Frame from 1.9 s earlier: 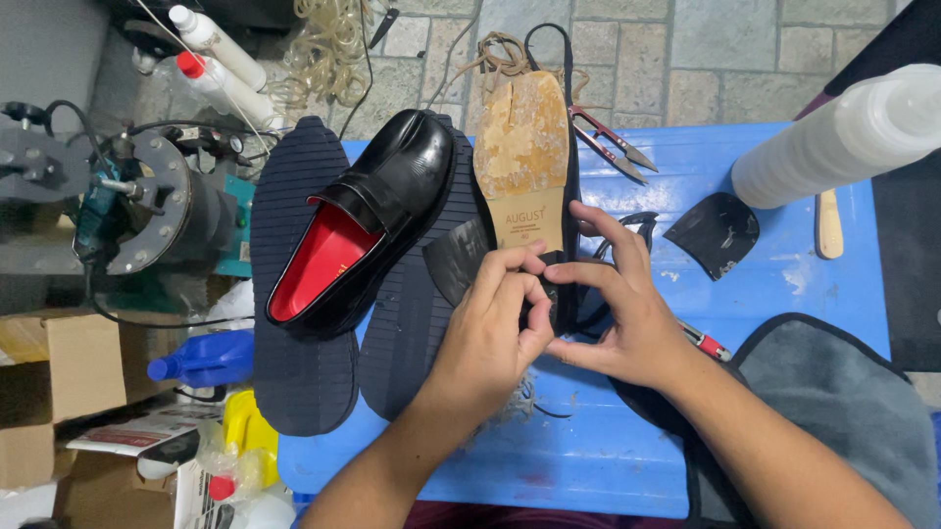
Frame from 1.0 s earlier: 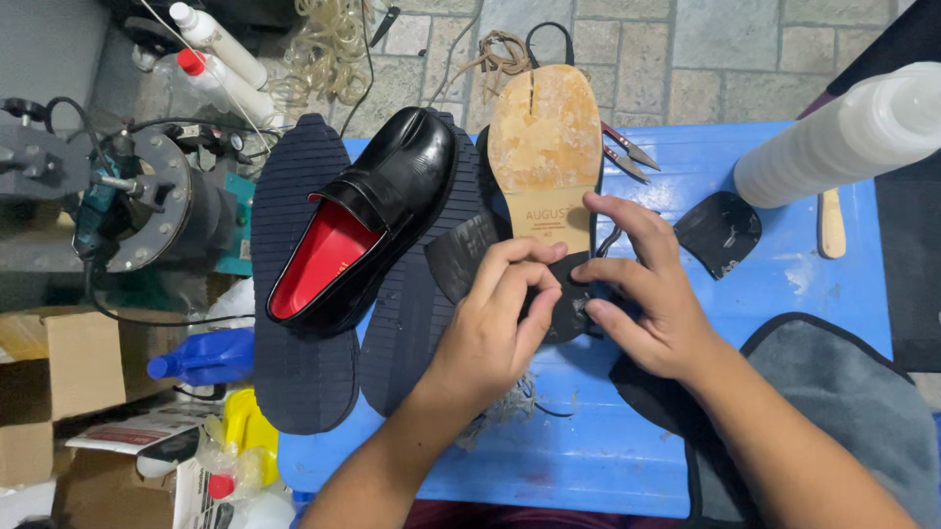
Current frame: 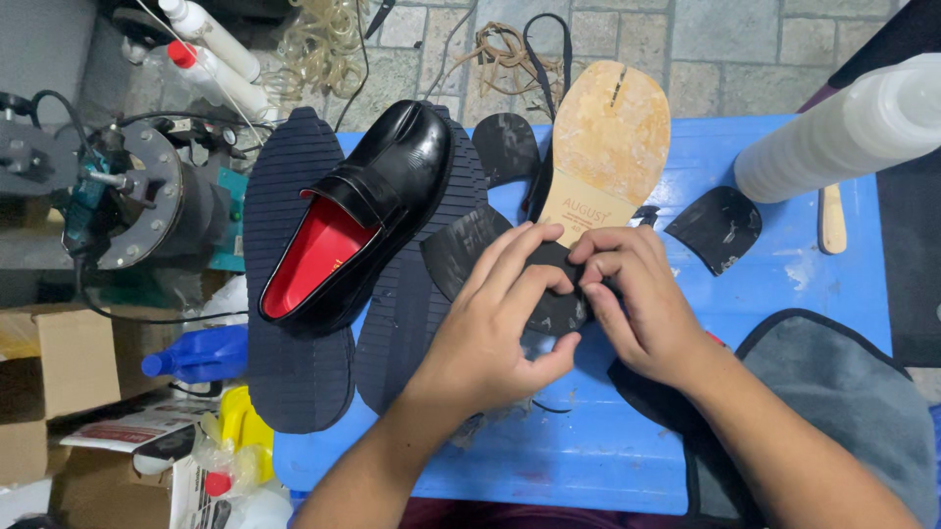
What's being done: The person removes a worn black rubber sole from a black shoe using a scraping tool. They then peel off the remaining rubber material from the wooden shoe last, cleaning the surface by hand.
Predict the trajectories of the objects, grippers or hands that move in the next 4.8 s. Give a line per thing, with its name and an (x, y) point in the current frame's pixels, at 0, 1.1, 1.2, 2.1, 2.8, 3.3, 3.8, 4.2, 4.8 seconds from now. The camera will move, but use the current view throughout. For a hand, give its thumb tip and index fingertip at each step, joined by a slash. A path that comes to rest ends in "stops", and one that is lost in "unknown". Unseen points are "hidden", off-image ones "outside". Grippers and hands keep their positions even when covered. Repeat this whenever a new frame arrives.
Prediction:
black shoe with tan sole: (585, 206) (581, 202) (581, 202) (595, 205) (594, 207) (595, 205) (595, 209) (579, 189) (556, 185)
utility knife scraper: (712, 339) hidden hidden hidden hidden hidden hidden hidden (649, 303)
left hand: (573, 339)/(560, 289) (567, 302)/(558, 296) (568, 302)/(559, 296) (583, 345)/(554, 256) (577, 338)/(561, 268) (577, 335)/(592, 292) (570, 328)/(542, 219) (559, 314)/(514, 211) (544, 296)/(497, 232)
right hand: (589, 288)/(591, 277) (580, 313)/(575, 289) (579, 315)/(576, 292) (603, 317)/(600, 296) (605, 282)/(608, 281) (610, 281)/(609, 289) (601, 308)/(598, 292) (601, 312)/(598, 284) (622, 311)/(618, 273)

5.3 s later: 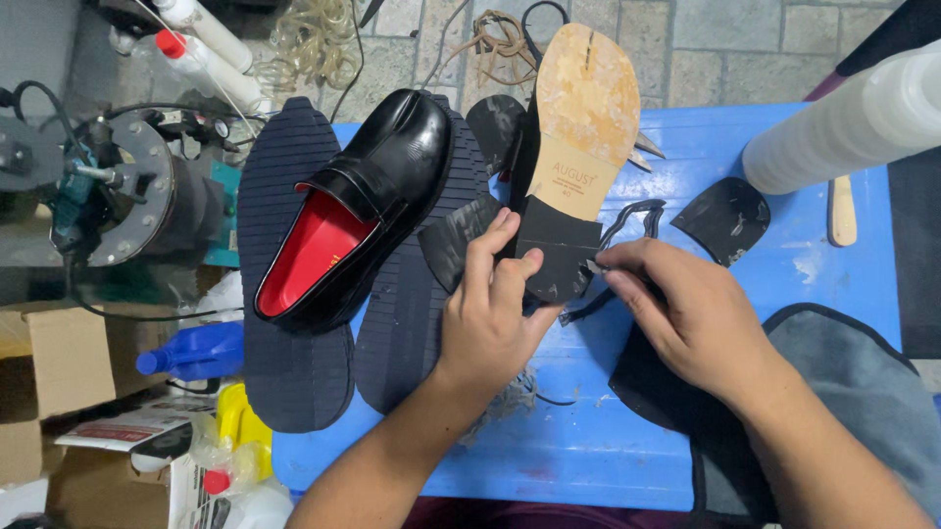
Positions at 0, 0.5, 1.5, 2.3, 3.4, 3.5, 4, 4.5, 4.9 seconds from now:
black shoe with tan sole: (570, 176) (569, 174) (570, 174) (574, 173) (572, 174) (574, 173) (573, 173) (545, 175) (519, 222)
utility knife scraper: (651, 297) (650, 293) (667, 297) (665, 288) (675, 275) (674, 277) (659, 291) (644, 273) (687, 259)
left hand: (564, 297)/(534, 258) (564, 297)/(534, 258) (562, 296)/(537, 257) (568, 297)/(538, 258) (569, 295)/(536, 258) (568, 296)/(537, 259) (566, 299)/(536, 258) (543, 295)/(550, 239) (466, 322)/(471, 294)
right hand: (612, 284)/(608, 260) (613, 273)/(601, 255) (588, 280)/(604, 277) (609, 278)/(623, 276) (599, 286)/(610, 279) (596, 287)/(612, 280) (597, 290)/(610, 286) (611, 274)/(602, 242) (649, 242)/(656, 218)

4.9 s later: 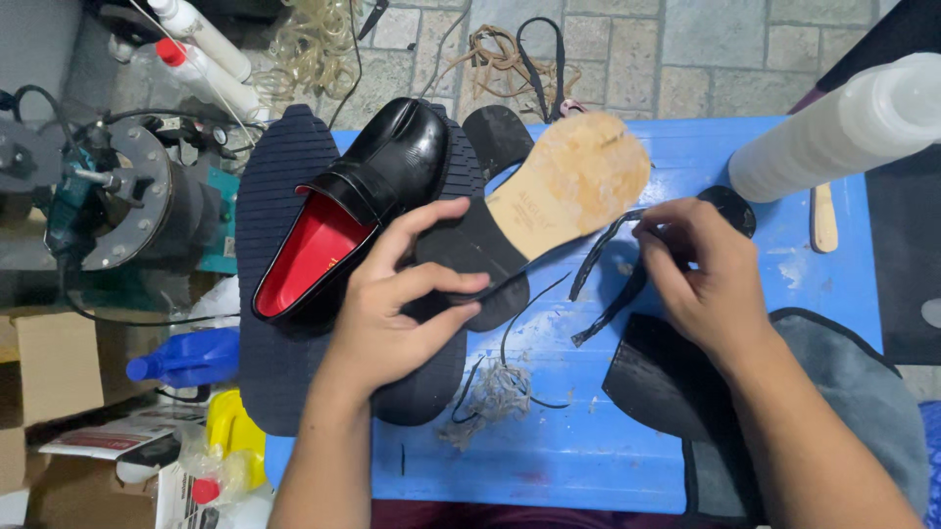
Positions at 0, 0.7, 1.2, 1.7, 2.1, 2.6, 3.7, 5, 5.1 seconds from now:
black shoe with tan sole: (522, 216) (517, 282) (523, 285) (524, 282) (527, 286) (531, 285) (528, 294) (520, 300) (520, 298)
utility knife scraper: (684, 256) (677, 254) (646, 284) (639, 285) (641, 283) (657, 285) (736, 326) stops
left hand: (470, 314)/(475, 285) (515, 353)/(500, 283) (534, 343)/(548, 227) (539, 341)/(545, 225) (569, 288)/(553, 230) (585, 249)/(586, 241) (594, 242)/(585, 234) (587, 260)/(588, 252) (602, 261)/(589, 249)
right hand: (647, 240)/(653, 217) (629, 246)/(625, 213) (605, 278)/(602, 248) (597, 276)/(592, 244) (603, 271)/(596, 243) (613, 269)/(613, 243) (587, 268)/(595, 251) (634, 250)/(633, 237) (621, 257)/(622, 244)

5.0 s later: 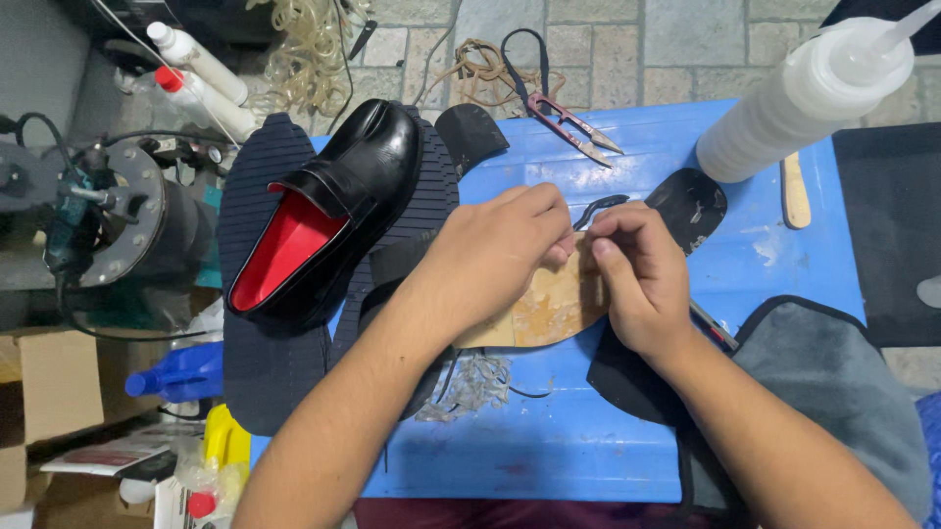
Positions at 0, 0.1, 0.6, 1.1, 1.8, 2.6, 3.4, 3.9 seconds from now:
utility knife scraper: (700, 316) (700, 316) (700, 316) (700, 316) (693, 295) (630, 279) (626, 267) (621, 273)
left hand: (554, 255)/(554, 247) (567, 254)/(555, 244) (575, 262)/(571, 240) (504, 327)/(527, 219) (494, 335)/(529, 233) (503, 332)/(533, 231) stops
right hand: (601, 245)/(600, 232) (590, 252)/(590, 239) (558, 275)/(580, 248) (605, 233)/(606, 237) (648, 263)/(656, 241) (586, 282)/(582, 255) (590, 260)/(578, 227) (587, 272)/(568, 232)

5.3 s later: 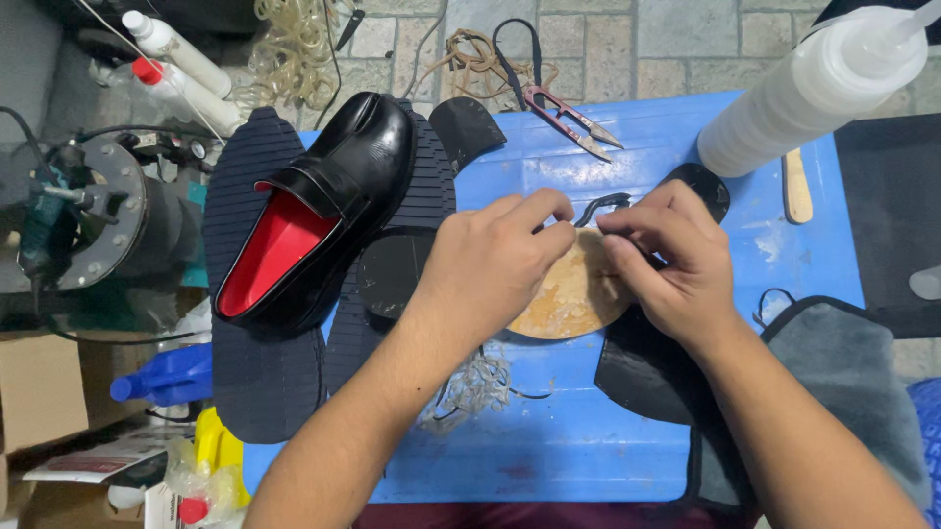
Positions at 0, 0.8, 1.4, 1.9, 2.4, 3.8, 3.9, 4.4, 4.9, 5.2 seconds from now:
utility knife scraper: (659, 259) (687, 285) (711, 307) stops
left hand: (551, 244)/(557, 241) (569, 240)/(559, 231) (583, 235)/(562, 227) (551, 221)/(557, 209) (565, 246)/(566, 237) (571, 264)/(568, 235) (574, 260)/(576, 238) (553, 253)/(554, 236) (552, 222)/(544, 221) (552, 254)/(546, 239)
right hand: (610, 242)/(608, 220) (589, 256)/(593, 233) (569, 252)/(582, 235) (584, 244)/(592, 236) (625, 235)/(617, 239) (602, 230)/(605, 230) (604, 229)/(607, 229) (601, 239)/(590, 227) (577, 256)/(577, 232) (571, 259)/(578, 235)

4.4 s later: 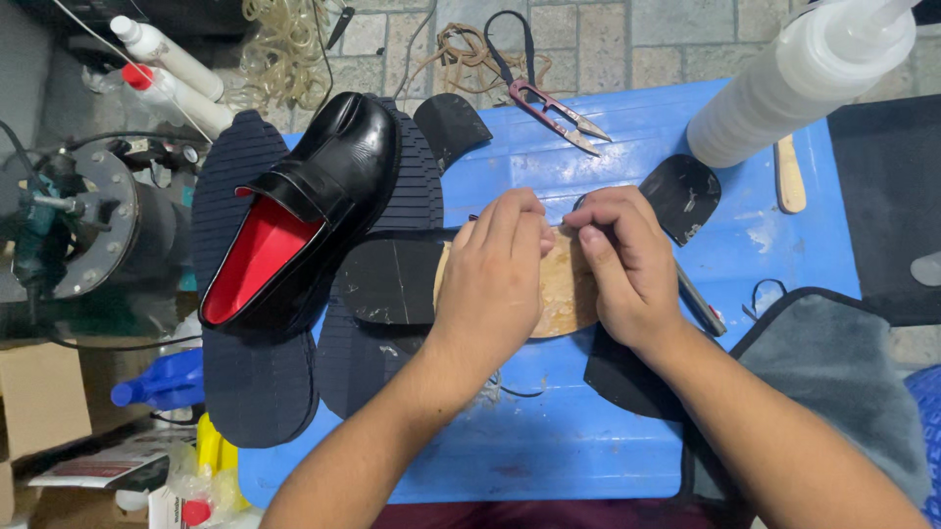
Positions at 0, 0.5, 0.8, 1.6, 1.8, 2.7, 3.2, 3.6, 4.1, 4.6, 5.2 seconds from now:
utility knife scraper: (692, 295) (692, 295) (692, 295) (692, 295) (692, 295) (692, 295) (692, 295) (692, 295) (692, 295) (692, 295) (670, 244)
left hand: (541, 247)/(542, 230) (536, 216)/(530, 215) (537, 248)/(530, 233) (554, 266)/(553, 239) (547, 263)/(549, 242) (532, 352)/(518, 248) (540, 340)/(526, 235) (540, 338)/(523, 235) (539, 333)/(525, 236) (536, 333)/(522, 235) (495, 321)/(532, 217)
right hand: (589, 233)/(578, 221) (567, 250)/(565, 226) (560, 254)/(565, 229) (598, 225)/(601, 222) (602, 222)/(603, 220) (610, 254)/(612, 240) (598, 287)/(605, 271) (600, 284)/(608, 261) (599, 302)/(595, 270) (593, 292)/(598, 271) (650, 255)/(652, 222)

